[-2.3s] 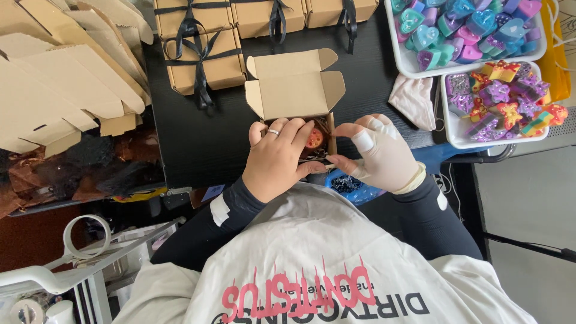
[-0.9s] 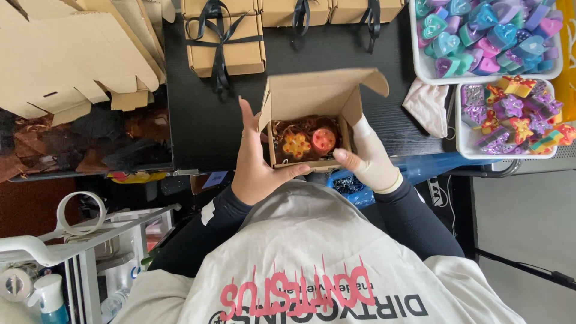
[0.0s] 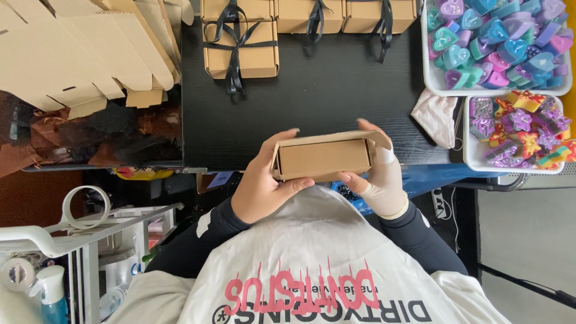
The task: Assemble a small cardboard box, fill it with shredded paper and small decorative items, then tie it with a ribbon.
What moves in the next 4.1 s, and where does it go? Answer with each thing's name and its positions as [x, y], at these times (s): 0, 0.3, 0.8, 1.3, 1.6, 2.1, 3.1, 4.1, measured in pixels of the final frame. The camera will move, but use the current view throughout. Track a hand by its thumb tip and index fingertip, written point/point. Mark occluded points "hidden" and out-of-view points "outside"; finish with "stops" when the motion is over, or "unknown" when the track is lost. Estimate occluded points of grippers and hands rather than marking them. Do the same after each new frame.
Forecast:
small cardboard box: [324, 157] [323, 160] [326, 171] [352, 145] [347, 127] [347, 126] [344, 122] [344, 122]
black ribbon: hidden hidden hidden hidden hidden hidden [419, 191] [403, 178]
left hand: [313, 185]/[299, 139] [309, 184]/[273, 119] [315, 196]/[312, 181] [355, 179]/[357, 119] [351, 160]/[356, 107] [353, 157]/[357, 103] [360, 162]/[344, 96] [347, 178]/[362, 152]
right hand: [339, 180]/[355, 127] [337, 180]/[384, 116] [354, 195]/[377, 174] [401, 179]/[423, 180] [396, 195]/[397, 191] [413, 188]/[417, 181] [426, 195]/[428, 194] [469, 196]/[467, 201]

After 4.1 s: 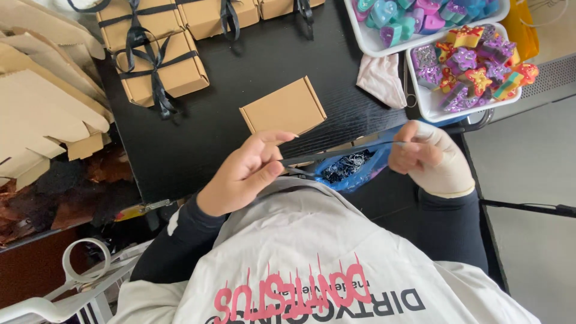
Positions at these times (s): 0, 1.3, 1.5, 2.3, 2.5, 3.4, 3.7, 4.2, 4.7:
small cardboard box: [283, 110] [271, 108] [252, 104] [268, 171] [257, 171] [239, 152] [227, 150] stops
black ribbon: [337, 150] [208, 186] [221, 176] hidden hidden [292, 133] [194, 164] [293, 141] [304, 135]
left hand: [279, 167]/[288, 137] [208, 175]/[221, 170] [233, 169]/[240, 154] [238, 182]/[252, 153] [232, 180]/[241, 144] [234, 154]/[195, 127] [164, 148]/[150, 110] [282, 130]/[286, 84] [288, 173]/[259, 93]
right hand: [408, 148]/[408, 153] [282, 138]/[264, 80] [255, 146]/[258, 83] [272, 160]/[250, 142] [268, 162]/[248, 124] [314, 106]/[300, 87] [322, 108]/[310, 89] [278, 150]/[268, 125] [314, 114]/[301, 117]

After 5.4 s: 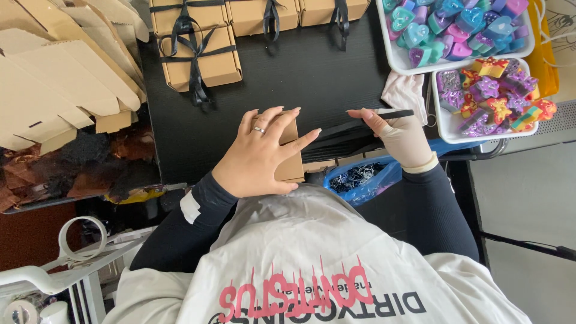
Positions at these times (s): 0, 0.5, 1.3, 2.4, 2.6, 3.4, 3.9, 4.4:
small cardboard box: [280, 149] [282, 148] [281, 149] [283, 150] [285, 149] [303, 149] stops
black ribbon: [337, 131] [341, 134] [344, 162] [282, 169] [285, 168] [307, 146] stops
left hand: [295, 188]/[318, 135] [297, 186]/[318, 140] [309, 191]/[315, 137] [300, 143]/[307, 113] [299, 141]/[295, 105] [295, 145]/[295, 118] [295, 145]/[299, 118] [297, 145]/[300, 118]
right hand: [366, 113]/[353, 116] [369, 117]/[357, 123] [406, 170]/[398, 101] [312, 119]/[319, 92] [302, 125]/[304, 93] [311, 122]/[301, 104] [320, 142]/[328, 131] [318, 154]/[320, 150]

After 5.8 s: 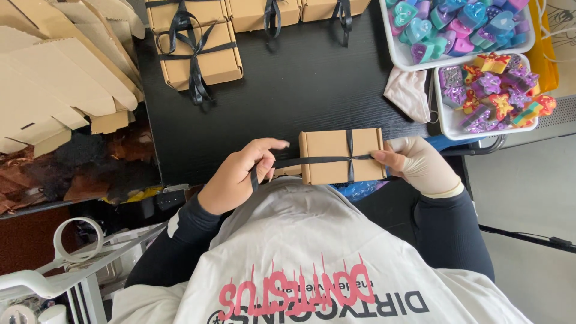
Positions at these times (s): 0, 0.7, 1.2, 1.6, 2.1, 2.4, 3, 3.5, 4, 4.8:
small cardboard box: [343, 156] [352, 152] [300, 171] [284, 183] [276, 196] [282, 186] [278, 153] [278, 135] [285, 138] [290, 139]
black ribbon: [347, 158] [369, 148] [311, 168] [302, 179] [298, 192] [299, 184] [287, 155] [286, 137] [294, 140] [293, 141]
left hand: [271, 161]/[284, 147] [267, 157]/[301, 178] [252, 162]/[278, 166] [235, 167]/[301, 131] [228, 166]/[307, 152] [229, 177]/[290, 161] [252, 123]/[267, 119] [277, 128]/[254, 104] [282, 127]/[259, 101] [305, 194]/[313, 165]
right hand: [378, 153]/[382, 169] [403, 137]/[393, 138] [352, 156]/[354, 166] [346, 167]/[331, 161] [334, 177]/[295, 165] [339, 171]/[317, 162] [324, 154]/[327, 164] [318, 135]/[329, 148] [320, 131]/[311, 145] [322, 133]/[316, 147]

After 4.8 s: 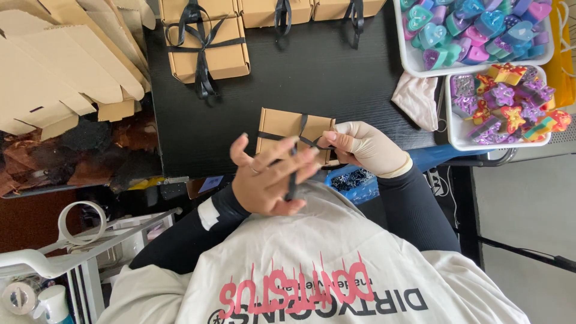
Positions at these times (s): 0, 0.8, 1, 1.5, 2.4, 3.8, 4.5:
small cardboard box: [295, 136] [295, 136] [295, 136] [307, 138] [310, 136] [304, 136] [307, 133]
black ribbon: [301, 140] [312, 140] [314, 138] [315, 137] [317, 132] stops
left hand: [310, 194]/[320, 166] [287, 136]/[273, 136] [310, 150]/[300, 141] [307, 143]/[296, 137] [304, 131]/[305, 129] [316, 126]/[303, 132] [313, 127]/[308, 128]
right hand: [331, 134]/[324, 148] [347, 134]/[338, 148] [351, 134]/[338, 144] [350, 131]/[339, 144] [357, 130]/[335, 138] [310, 139]/[328, 131] [320, 137]/[331, 131]

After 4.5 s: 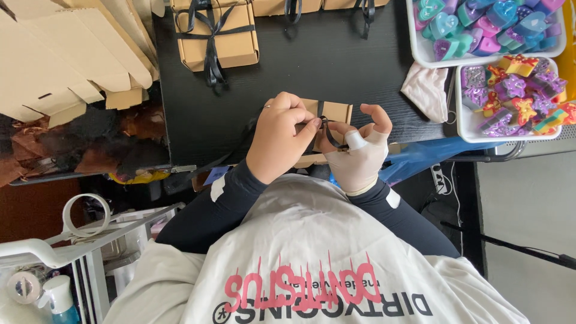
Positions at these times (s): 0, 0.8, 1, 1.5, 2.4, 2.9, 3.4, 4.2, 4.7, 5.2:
small cardboard box: [314, 126] [316, 123] [315, 122] [312, 122] [313, 120] [314, 111] [314, 115] stops
black ribbon: [324, 123] [325, 118] [325, 117] [325, 116] [328, 117] [323, 120] [317, 122] [310, 121] stops
left hand: [318, 122]/[313, 123] [321, 118]/[314, 119] [320, 118]/[314, 121] [319, 117]/[313, 119] [323, 118]/[316, 121] [315, 110]/[312, 114] [315, 123]/[314, 109] [267, 193]/[244, 189] [258, 138]/[244, 133] [280, 134]/[271, 144]
right hand: [325, 133]/[336, 126] [320, 131]/[328, 121] [326, 128]/[332, 119] [319, 129]/[331, 115] [334, 129]/[336, 123] [357, 176]/[356, 172] [370, 161]/[367, 136] [324, 135]/[337, 127] [321, 139]/[337, 135] [334, 118]/[341, 110]

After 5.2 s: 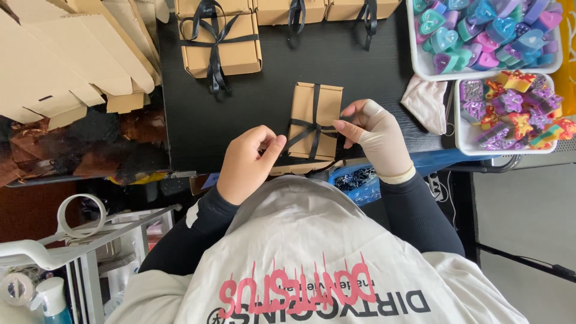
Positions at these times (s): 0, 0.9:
left hand: [284, 138]/[275, 148] [270, 138]/[263, 144]

